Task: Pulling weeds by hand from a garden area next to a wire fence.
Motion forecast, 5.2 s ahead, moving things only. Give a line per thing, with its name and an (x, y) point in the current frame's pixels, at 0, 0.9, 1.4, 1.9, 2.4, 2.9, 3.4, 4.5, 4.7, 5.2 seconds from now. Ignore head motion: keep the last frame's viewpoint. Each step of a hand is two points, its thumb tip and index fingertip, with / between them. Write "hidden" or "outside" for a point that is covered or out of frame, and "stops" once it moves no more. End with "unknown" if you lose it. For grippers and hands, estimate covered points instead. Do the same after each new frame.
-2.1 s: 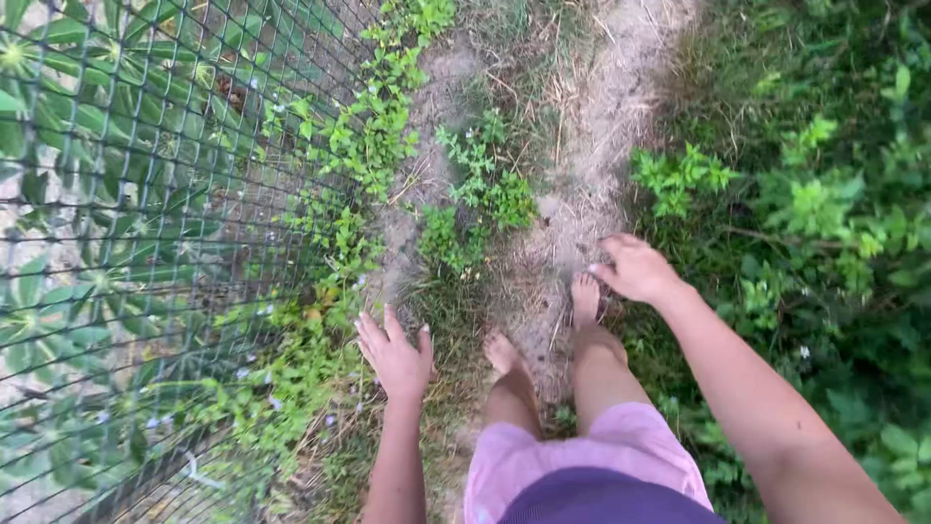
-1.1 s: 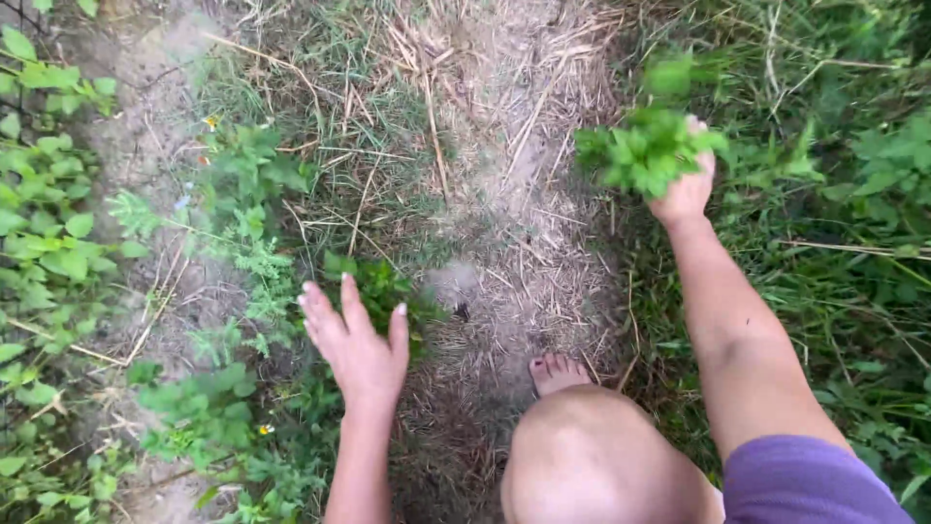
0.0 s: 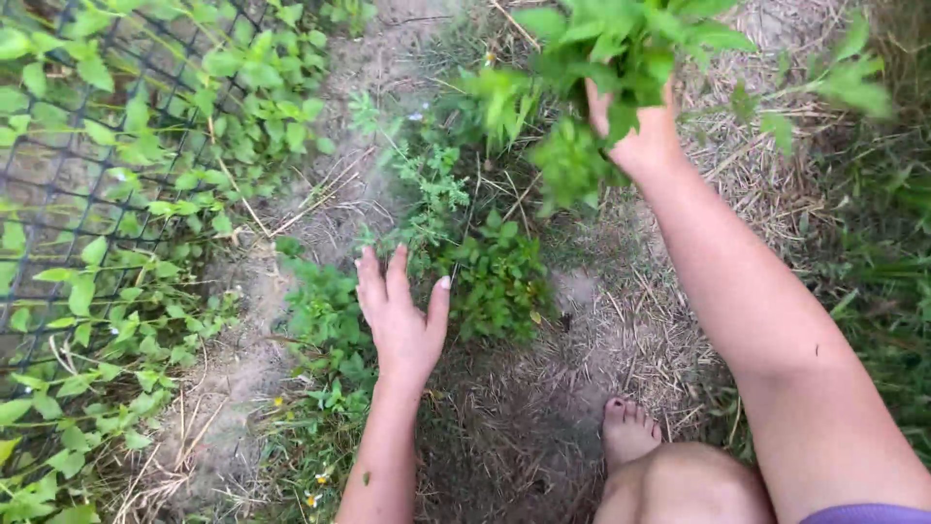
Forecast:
small sprig with yellow flower: (469, 105) (469, 105) (469, 105) (455, 110) (572, 205) (587, 214) (612, 224) (632, 303) (592, 298) (542, 268)
dark green bushy weed bunch: (498, 277) (498, 277) (498, 277) (498, 277) (498, 277) (498, 277) (498, 277) (498, 277) (498, 277) (508, 292)
feathery pale green weed: (425, 178) (425, 178) (425, 178) (425, 178) (420, 166) (456, 165) (481, 239) (443, 268) stops
left hand: (448, 281)/(402, 242) (493, 321)/(483, 304) (475, 316)/(453, 298) (438, 309)/(425, 295) (433, 205)/(386, 190) (442, 178)/(432, 179) (442, 243)/(460, 256) (490, 346)/(483, 354) (472, 352)/(469, 354) (460, 337)/(461, 337)
right hand: (605, 77)/(603, 62) outside (508, 143)/(510, 120) (558, 163)/(552, 184) (572, 230)/(569, 241) (583, 238)/(583, 254) (600, 249)/(601, 264) (610, 314)/(608, 318) (583, 320)/(575, 296) (523, 298)/(532, 314)

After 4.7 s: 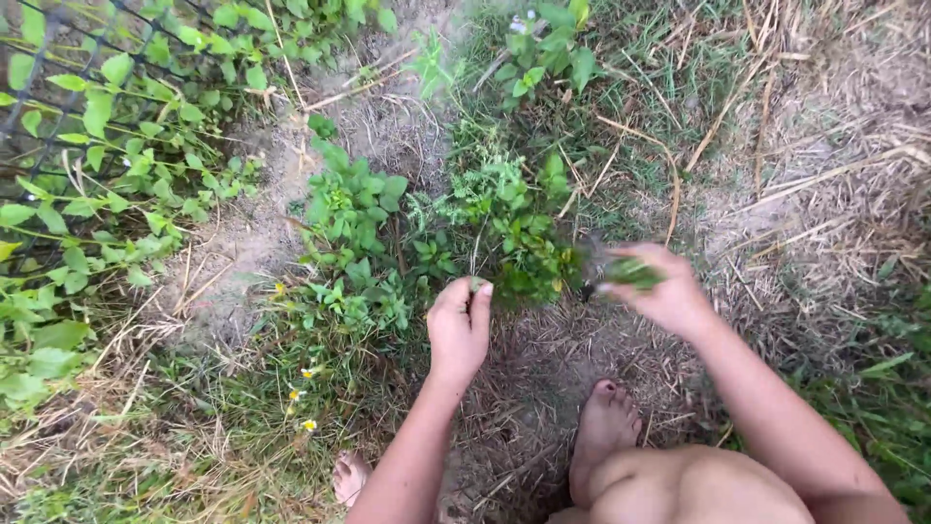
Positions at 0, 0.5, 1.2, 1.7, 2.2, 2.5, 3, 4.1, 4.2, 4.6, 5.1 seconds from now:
small sprig with yellow flower: (628, 271) (586, 226) (592, 218) (584, 203) hidden hidden hidden hidden hidden hidden hidden
dark green bushy weed bunch: (535, 250) (543, 240) (542, 236) (540, 242) (634, 264) (728, 180) (459, 198) (581, 281) (634, 305) (496, 275) (406, 302)
weed with small daisy flowers: (304, 396) (304, 396) (304, 396) (304, 396) (304, 396) (304, 396) (304, 396) (304, 396) (304, 396) (313, 398) (368, 278)
left hand: (486, 287)/(482, 288) (479, 269)/(479, 268) (518, 289)/(475, 260) (499, 239)/(514, 246) (496, 272)/(510, 269) (480, 258)/(474, 244) (459, 220)/(413, 204) (501, 241)/(477, 223) (513, 280)/(490, 255) (391, 410)/(385, 398) (397, 269)/(407, 268)
right hand: (611, 291)/(611, 264) (553, 250)/(556, 270) (564, 228)/(557, 217) (557, 216)/(553, 221) (673, 218)/(668, 224) (780, 156)/(786, 148) (491, 208)/(472, 172) (585, 253)/(585, 237) (637, 256)/(641, 251) (512, 276)/(506, 248) (430, 293)/(421, 283)

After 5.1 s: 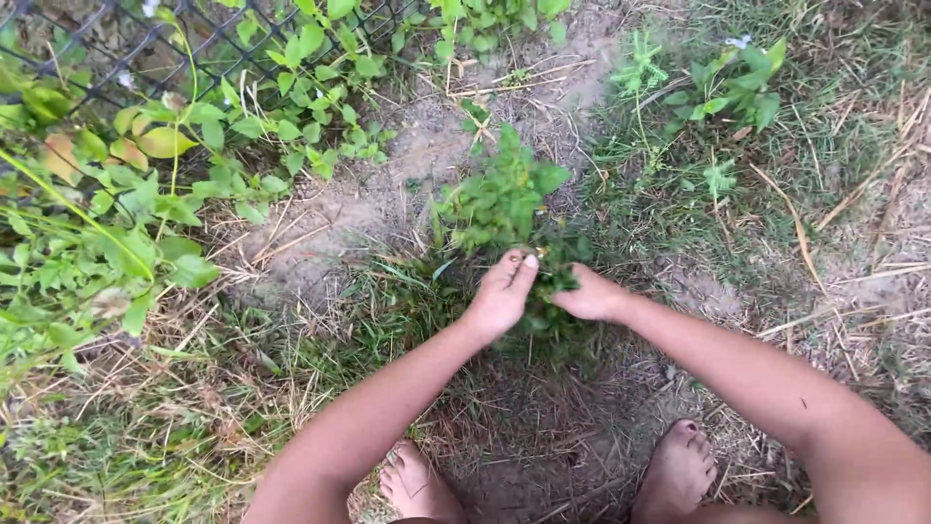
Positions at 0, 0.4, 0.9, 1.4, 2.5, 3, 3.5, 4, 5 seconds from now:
dark green bushy weed bunch: (553, 294) (675, 344) (652, 289) (533, 295) (643, 247) (595, 272) (473, 290) (604, 287) hidden
weed with small daisy flowers: (538, 259) (598, 362) hidden hidden hidden hidden hidden hidden hidden
broad-leaved green weed clump: (502, 189) (502, 189) (502, 189) (502, 189) (553, 172) (422, 241) (409, 238) hidden hidden
left hand: (532, 263)/(534, 265) (637, 319)/(633, 309) (477, 296)/(467, 284) (507, 281)/(507, 287) (534, 196)/(499, 164) (459, 250)/(466, 288) (433, 241)/(454, 264) (508, 281)/(489, 288) (519, 228)/(509, 182)
right hand: (545, 295)/(535, 284) (670, 350)/(665, 342) (638, 282)/(639, 266) (531, 304)/(530, 307) (621, 253)/(618, 244) (575, 277)/(572, 269) (465, 304)/(458, 297) (627, 316)/(631, 296) outside

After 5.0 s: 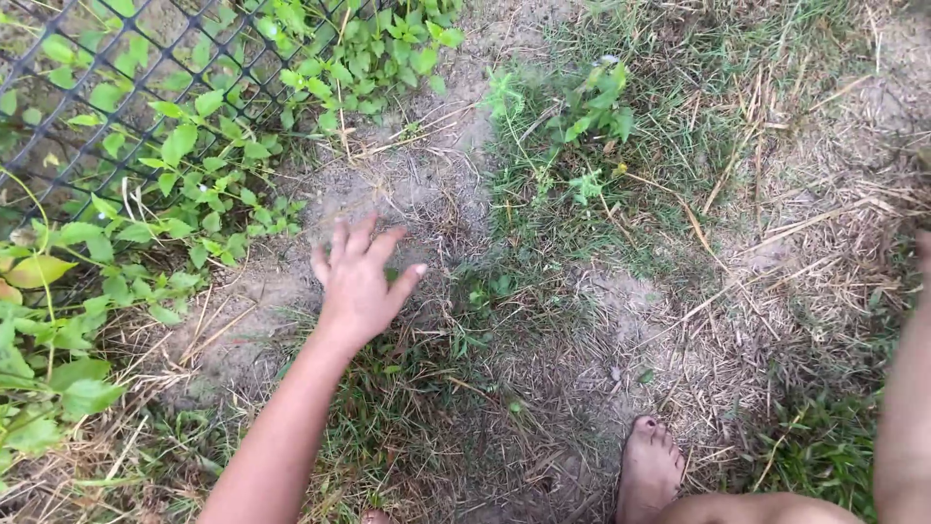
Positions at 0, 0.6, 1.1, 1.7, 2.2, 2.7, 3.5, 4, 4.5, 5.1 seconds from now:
short weed with lilac flower: (599, 105) (556, 124) (576, 140) (485, 275) (207, 369) (272, 348) (296, 342) hidden hidden hidden
tall branching flowering weed: hidden hidden hidden (44, 361) outside outside outside (33, 379) (375, 205) (365, 177)
bunch of light green leafy weeds: hidden hidden hidden hidden (132, 261) (132, 261) (132, 261) (132, 261) (132, 261) (229, 224)
left hand: (423, 271)/(405, 230) (341, 321)/(322, 287) (311, 352)/(299, 323) (96, 391)/(28, 422) outside/(31, 403) outside (38, 445)/(43, 430) (258, 370)/(293, 383) (223, 362)/(228, 369) (208, 266)/(218, 264)
right hand: (827, 189)/(888, 166) (510, 165)/(528, 136) (554, 162)/(563, 183) (443, 302)/(455, 278) (132, 426)/(140, 394) (214, 397)/(221, 375) (242, 389)/(245, 368) (181, 381)/(184, 305) (438, 181)/(439, 171) (476, 202)/(480, 203)

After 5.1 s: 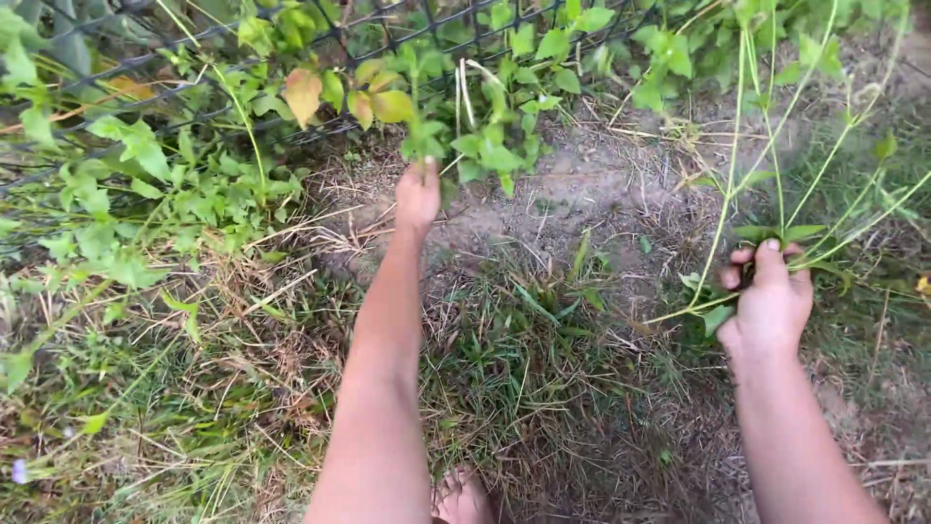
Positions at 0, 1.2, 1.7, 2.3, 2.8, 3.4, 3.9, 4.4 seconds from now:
tall branching flowering weed: (778, 175) (655, 214) (645, 212) (636, 216) (648, 202) (654, 207) (651, 202) (640, 207)
bunch of light green leafy weeds: (487, 134) (535, 58) (510, 70) (461, 142) (258, 250) (227, 197) (239, 214) (222, 259)
left hand: (431, 161)/(431, 162) (560, 129)/(488, 100) (511, 116)/(501, 106) (460, 205)/(456, 238) (252, 294)/(237, 282) (252, 189)/(215, 204) (240, 217)/(240, 216) (297, 252)/(318, 250)
right hand: (771, 243)/(775, 246) (618, 290)/(666, 278) (614, 288)/(644, 300) (610, 289)/(642, 306) (631, 281)/(661, 271) (639, 279)/(668, 270) (639, 274)/(665, 266) (633, 272)/(656, 266)

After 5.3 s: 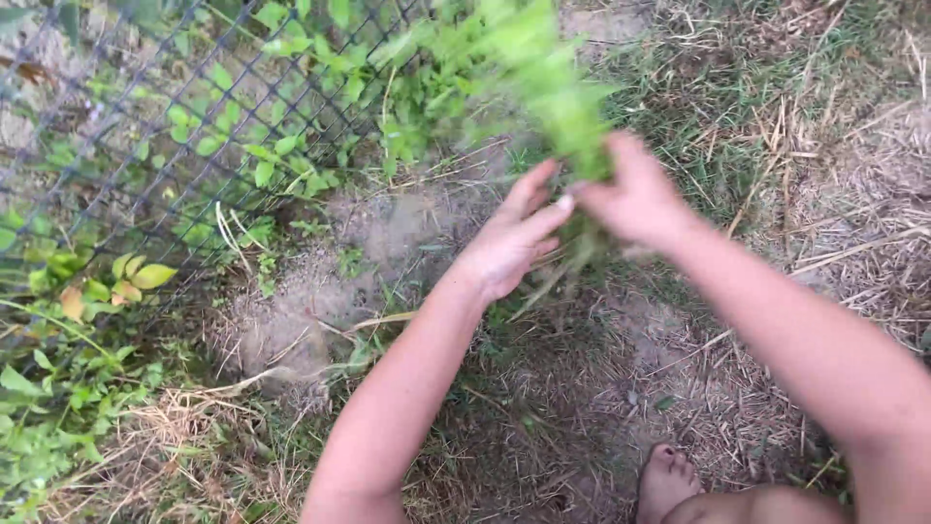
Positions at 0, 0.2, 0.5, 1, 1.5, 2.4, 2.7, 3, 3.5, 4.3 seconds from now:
tall branching flowering weed: (560, 109) (874, 152) hidden hidden hidden hidden hidden hidden hidden hidden
long leafy weed with lilac flowers: hidden (410, 73) (410, 73) (410, 73) (410, 73) (378, 77) (388, 112) (446, 113) (448, 88) outside
left hand: (559, 197)/(553, 168) (569, 174)/(577, 158) (423, 114)/(420, 118) (347, 168)/(319, 152) (433, 156)/(386, 162) (414, 101)/(397, 103) (429, 122)/(419, 117) (440, 123)/(426, 112) (463, 160)/(463, 144) (491, 99)/(482, 96)
right hand: (586, 186)/(595, 152) (687, 157)/(692, 132) (712, 185)/(722, 148) (621, 221)/(627, 178) (627, 211)/(632, 172) (615, 195)/(624, 167) (520, 129)/(530, 104) (425, 123)/(434, 56) (455, 133)/(454, 152) (741, 9)/(722, 45)

